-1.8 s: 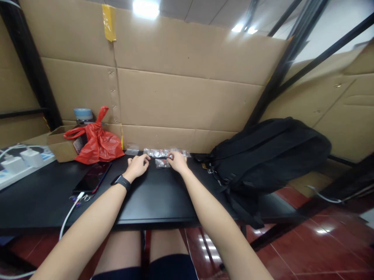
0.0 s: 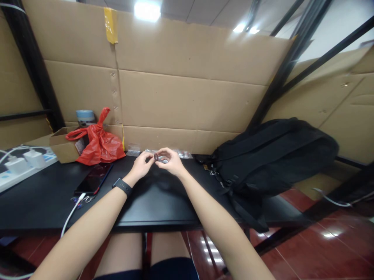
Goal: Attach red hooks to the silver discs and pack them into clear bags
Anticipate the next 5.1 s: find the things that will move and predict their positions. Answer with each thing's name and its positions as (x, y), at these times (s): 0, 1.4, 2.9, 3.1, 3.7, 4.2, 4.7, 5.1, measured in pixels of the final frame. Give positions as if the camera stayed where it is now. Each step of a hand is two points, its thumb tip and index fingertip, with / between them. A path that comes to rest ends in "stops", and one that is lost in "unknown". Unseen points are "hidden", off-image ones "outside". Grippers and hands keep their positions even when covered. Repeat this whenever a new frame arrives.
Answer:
silver disc: (158, 157) (162, 173) (162, 173) (162, 173) (162, 173) (162, 173) (159, 167) (160, 162)
small red hook: (154, 157) (163, 169) hidden hidden hidden hidden hidden hidden
small red hook: hidden hidden (150, 156) (151, 156) (155, 157) (154, 160) stops
left hand: (155, 158)/(156, 159) (141, 164)/(142, 165) (152, 157)/(153, 157) (153, 157)/(154, 158) (154, 159)/(154, 160) (158, 165)/(158, 164) (152, 164)/(153, 164) (155, 162)/(154, 163)
right hand: (157, 163)/(158, 154) (169, 168)/(170, 164) (154, 162)/(155, 153) (153, 163)/(155, 154) (156, 157)/(156, 162) (158, 160)/(158, 164) (161, 167)/(162, 169) (156, 161)/(158, 158)

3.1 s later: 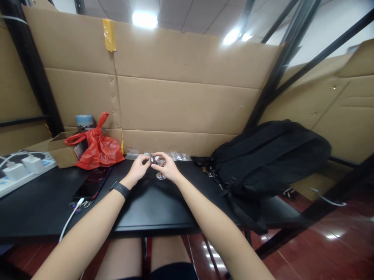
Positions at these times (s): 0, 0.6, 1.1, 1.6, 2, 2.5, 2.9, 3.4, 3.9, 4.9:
small clear zip bag: (132, 156) (132, 156) (132, 156) (132, 156) (132, 156) (133, 155) (140, 166) (154, 168) stops
silver disc: (161, 176) (161, 176) (161, 176) (158, 171) (159, 165) (160, 165) (165, 163) (165, 164) (166, 168) (163, 170)
silver disc: (157, 160) (155, 159) (157, 161) (156, 167) (157, 163) (160, 163) (163, 162) (164, 164) (165, 167) (162, 170)
small red hook: (150, 159) (154, 161) (153, 164) (152, 167) (153, 166) (154, 168) (158, 166) hidden hidden hidden
left hand: (151, 161)/(153, 161) (153, 163)/(152, 163) (157, 168)/(156, 168) (151, 167)/(151, 168) (153, 165)/(153, 166) (138, 164)/(136, 158) (139, 167)/(140, 168) (145, 176)/(156, 174) (153, 181)/(160, 179) (154, 184)/(161, 180)
right hand: (152, 166)/(153, 157) (154, 160)/(155, 166) (157, 164)/(157, 167) (159, 170)/(160, 172) (155, 164)/(157, 161) (155, 170)/(155, 162) (159, 168)/(158, 161) (161, 172)/(159, 163) (163, 179)/(163, 171) (164, 177)/(161, 174)

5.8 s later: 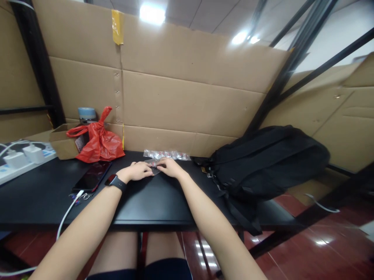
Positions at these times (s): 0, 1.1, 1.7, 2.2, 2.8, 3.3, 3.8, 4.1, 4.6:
small clear zip bag: (154, 166) (155, 163) (154, 165) (156, 168) (157, 165) (177, 161) (174, 163) stops
silver disc: (155, 165) (156, 163) (154, 165) (157, 168) (157, 165) (177, 161) hidden hidden hidden
left hand: (153, 173)/(153, 177) (148, 165)/(147, 168) (152, 168)/(151, 166) (152, 167)/(150, 170) (152, 167)/(151, 170) (150, 170)/(150, 171) (151, 169)/(149, 162) (151, 169)/(149, 162) (147, 178)/(145, 169)
right hand: (158, 167)/(156, 167) (161, 164)/(160, 157) (157, 168)/(154, 161) (158, 173)/(155, 163) (161, 167)/(158, 158) (180, 162)/(181, 157) (168, 167)/(174, 157) (169, 166)/(172, 157) (168, 175)/(171, 168)

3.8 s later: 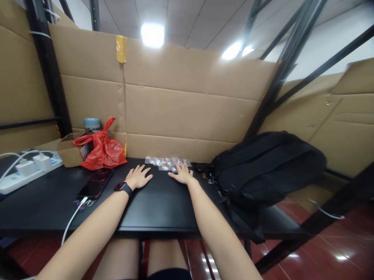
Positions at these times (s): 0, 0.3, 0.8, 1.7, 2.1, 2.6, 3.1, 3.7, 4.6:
silver disc: hidden hidden hidden hidden hidden hidden (176, 173) (172, 177) (170, 178)
left hand: (152, 175)/(150, 168) (152, 175)/(150, 168) (148, 184)/(146, 175) (149, 184)/(148, 176) (149, 184)/(148, 176) (151, 176)/(150, 170) (147, 176)/(148, 173) (150, 177)/(155, 169) (142, 165)/(140, 163)
right hand: (169, 174)/(175, 163) (170, 172)/(173, 163) (169, 182)/(172, 174) (171, 186)/(173, 179) (172, 183)/(173, 176) (175, 174)/(172, 166) (179, 168)/(176, 169) (188, 161)/(190, 158) (168, 184)/(166, 178)

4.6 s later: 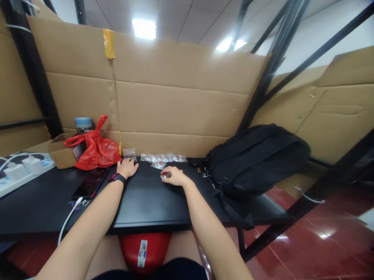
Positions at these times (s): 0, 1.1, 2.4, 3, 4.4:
clear bag of disc hooks: (147, 158) (147, 158) (147, 158) (152, 157) (161, 160)
silver disc with red hook: hidden (153, 166) (153, 181) stops
left hand: (138, 163)/(136, 161) (154, 175)/(155, 162) (138, 161)/(136, 159) (148, 159)/(149, 157) (150, 170)/(155, 159)
right hand: (164, 181)/(162, 175) (156, 162)/(155, 163) (159, 164)/(155, 158) (156, 158)/(156, 158) (168, 148)/(168, 148)

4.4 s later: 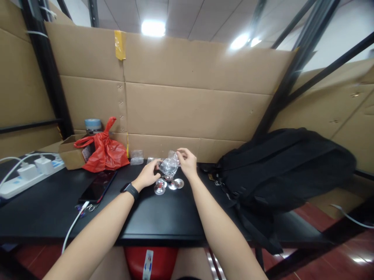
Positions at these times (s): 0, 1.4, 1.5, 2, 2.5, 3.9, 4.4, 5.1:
clear bag of disc hooks: (169, 165) (136, 155) (136, 156) (136, 158) (136, 158) (136, 158) (136, 158) hidden
clear bag of disc hooks: hidden (151, 160) (150, 160) (165, 167) (165, 169) (165, 165) (166, 158) (138, 157)
left hand: (157, 175)/(163, 163) (144, 165)/(143, 163) (144, 166)/(143, 162) (164, 168)/(164, 162) (166, 181)/(168, 162) (159, 170)/(163, 159) (164, 177)/(172, 167) (144, 165)/(144, 162)
right hand: (178, 152)/(177, 152) (154, 164)/(150, 162) (153, 161)/(151, 160) (167, 163)/(169, 164) (169, 161)/(168, 162) (169, 170)/(166, 162) (168, 166)/(166, 157) (176, 169)/(174, 161)

